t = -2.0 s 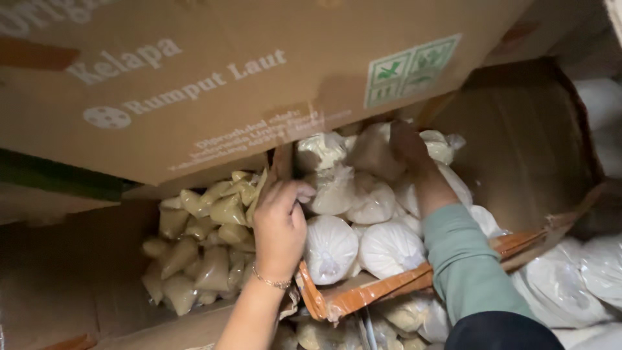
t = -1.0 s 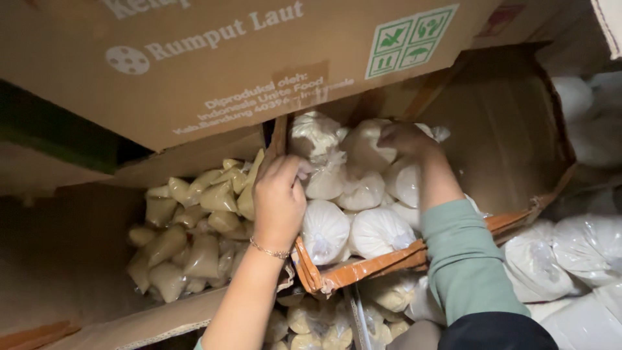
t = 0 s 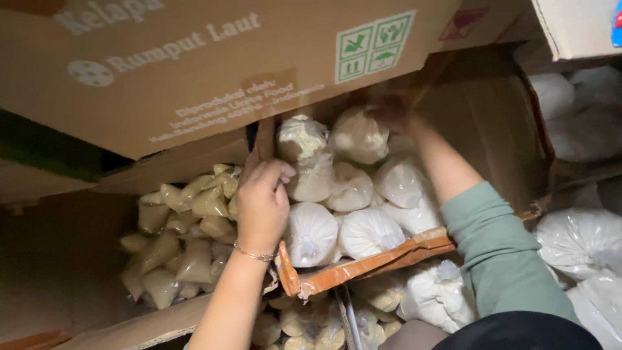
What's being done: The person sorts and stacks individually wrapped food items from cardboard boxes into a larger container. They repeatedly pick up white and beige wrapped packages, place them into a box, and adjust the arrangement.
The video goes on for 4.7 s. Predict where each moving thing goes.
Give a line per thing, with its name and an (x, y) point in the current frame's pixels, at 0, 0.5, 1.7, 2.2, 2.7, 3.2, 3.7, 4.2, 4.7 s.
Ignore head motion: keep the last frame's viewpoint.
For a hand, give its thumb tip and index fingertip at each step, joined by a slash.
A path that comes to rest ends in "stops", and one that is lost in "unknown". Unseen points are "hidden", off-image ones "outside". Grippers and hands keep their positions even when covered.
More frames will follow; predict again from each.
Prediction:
cream powder bag: (359, 135) (369, 128) (344, 136) stops
cream powder bag: (401, 144) hidden (392, 142) (390, 141) (395, 121) (382, 134) (389, 142) (377, 142) (375, 142)
left hand: (276, 179)/(288, 172) (276, 181)/(288, 173) (341, 177)/(344, 167) (341, 137)/(342, 132) (343, 138)/(342, 137) (344, 135)/(345, 138) (339, 140)/(341, 141) (335, 139)/(336, 129) (343, 125)/(345, 116)
right hand: (361, 114)/(359, 104) (377, 99)/(380, 100) (406, 142)/(414, 134) (404, 145)/(415, 133) (415, 91)/(412, 84) (386, 119)/(388, 124) (397, 138)/(398, 138) (387, 135)/(392, 136) (368, 146)/(371, 141)

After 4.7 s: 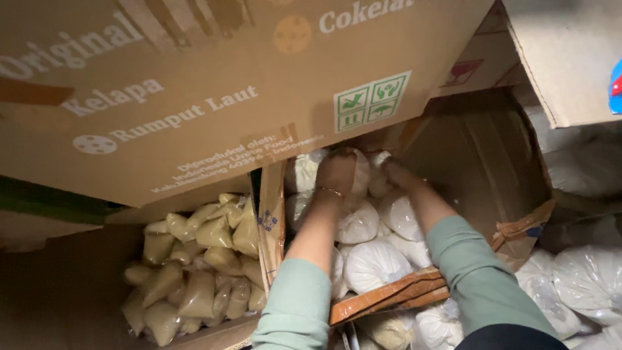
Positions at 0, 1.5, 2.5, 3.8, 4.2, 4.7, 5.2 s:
cream powder bag: (401, 215) (405, 215) (412, 160) (412, 162) (414, 165) (411, 159) (412, 165)
left hand: (349, 157)/(351, 148) (346, 171)/(344, 163) (342, 190)/(344, 184) (338, 169)/(340, 162) (337, 168)/(338, 165) (340, 174)/(341, 173) (333, 175)/(336, 170)
right hand: (374, 174)/(377, 169) (390, 209)/(380, 169) (413, 140)/(423, 129) (382, 158)/(388, 149) (385, 186)/(389, 179) (395, 165)/(403, 154) (378, 180)/(378, 172)

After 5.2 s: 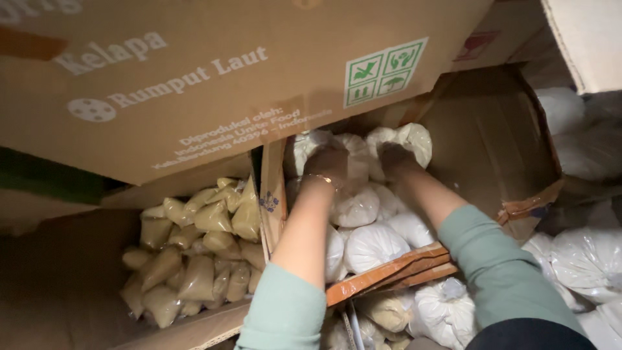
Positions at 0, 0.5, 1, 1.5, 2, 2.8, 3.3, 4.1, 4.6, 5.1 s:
white powder bag: (411, 228) (411, 228) (411, 228) (411, 228) (411, 228) (411, 228) (411, 228) (411, 228) (411, 228) (421, 246)
white powder bag: (443, 312) (443, 312) (443, 312) (443, 312) (443, 312) (452, 324) outside (421, 208) (401, 193) (401, 191)
left hand: (337, 156)/(339, 151) (324, 151)/(323, 152) (321, 160)/(319, 163) (336, 163)/(337, 161) (382, 236)/(382, 229) (379, 260)/(386, 242) (361, 258)/(363, 253) (389, 266)/(385, 249) (379, 266)/(379, 248) (389, 253)/(388, 252)
right hand: (380, 162)/(380, 154) (352, 179)/(350, 167) (348, 173)/(351, 158) (364, 207)/(352, 198) (401, 259)/(402, 250) (473, 316)/(475, 307) outside (419, 172)/(425, 162) (401, 194)/(398, 178) (439, 254)/(445, 244)

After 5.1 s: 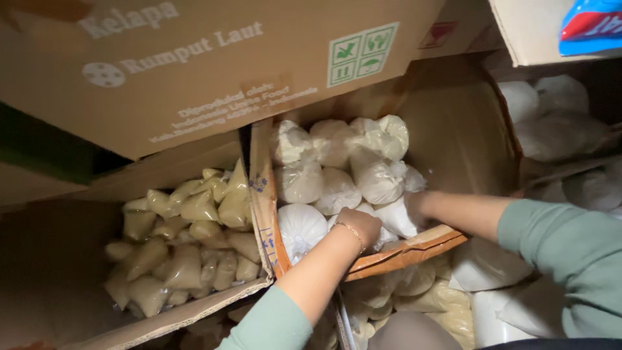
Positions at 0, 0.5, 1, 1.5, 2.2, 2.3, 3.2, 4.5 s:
white powder bag: (364, 227) (362, 231) (349, 225) (338, 222) (338, 222) (338, 222) (338, 222) (359, 231)
white powder bag: (378, 175) (378, 175) (378, 175) (378, 175) (379, 167) (379, 166) (423, 206) (423, 206)
left hand: (370, 232)/(370, 231) (365, 220)/(366, 219) (369, 227)/(369, 225) (386, 233)/(401, 231) (379, 233)/(386, 226) (377, 234)/(386, 225) (378, 230)/(383, 224) (359, 236)/(358, 227)
right hand: (416, 232)/(421, 223) (399, 189)/(400, 188) (392, 203)/(392, 209) (394, 210)/(391, 209) (401, 164)/(400, 161) (403, 160)/(403, 161) (402, 175)/(406, 178) (397, 169)/(397, 164)

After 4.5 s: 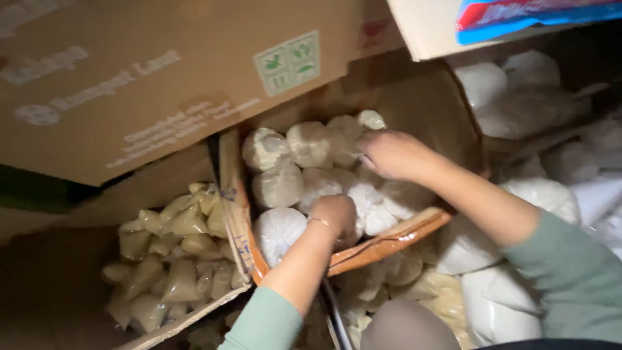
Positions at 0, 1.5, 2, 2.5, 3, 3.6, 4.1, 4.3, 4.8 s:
white powder bag: (542, 199) (556, 177) (412, 126) (350, 161) (361, 159) (351, 165) (366, 159) (356, 163) (362, 158)
left hand: (344, 229)/(343, 221) (311, 174)/(306, 173) (307, 169)/(298, 165) (314, 166)/(308, 158) (321, 166)/(315, 158) (317, 170)/(312, 167) (316, 168)/(310, 162) (319, 169)/(313, 164) (321, 169)/(315, 165)
right hand: (369, 160)/(370, 155) (582, 174)/(598, 172) (482, 89)/(487, 107) (344, 155)/(345, 156) (355, 154)/(348, 146) (366, 177)/(344, 146) (368, 141)/(367, 139) (353, 155)/(357, 155) (357, 130)/(362, 137)

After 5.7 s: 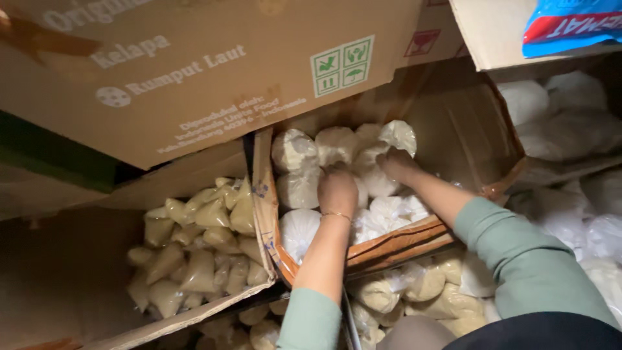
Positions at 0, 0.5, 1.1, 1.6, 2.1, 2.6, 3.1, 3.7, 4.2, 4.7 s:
white powder bag: (477, 275) (477, 275) (498, 270) (535, 249) (516, 195) (414, 167) (412, 164) (420, 169) stops
white powder bag: outside outside outside outside outside outside outside outside (596, 310) (588, 307)
left hand: (344, 173)/(343, 171) (364, 179)/(347, 171) (362, 204)/(356, 180) (359, 195)/(355, 180) (361, 195)/(356, 181) (362, 191)/(357, 175) (360, 191)/(356, 175) (354, 197)/(356, 180) (346, 198)/(345, 191) (347, 201)/(346, 192)
right hand: (377, 163)/(382, 162) (377, 188)/(378, 178) (485, 251)/(508, 231) (586, 255)/(588, 230) (580, 149)/(581, 138) (408, 152)/(409, 153) (428, 180)/(417, 167) (593, 252)/(599, 230) (603, 284)/(606, 266) (604, 271)/(593, 270)

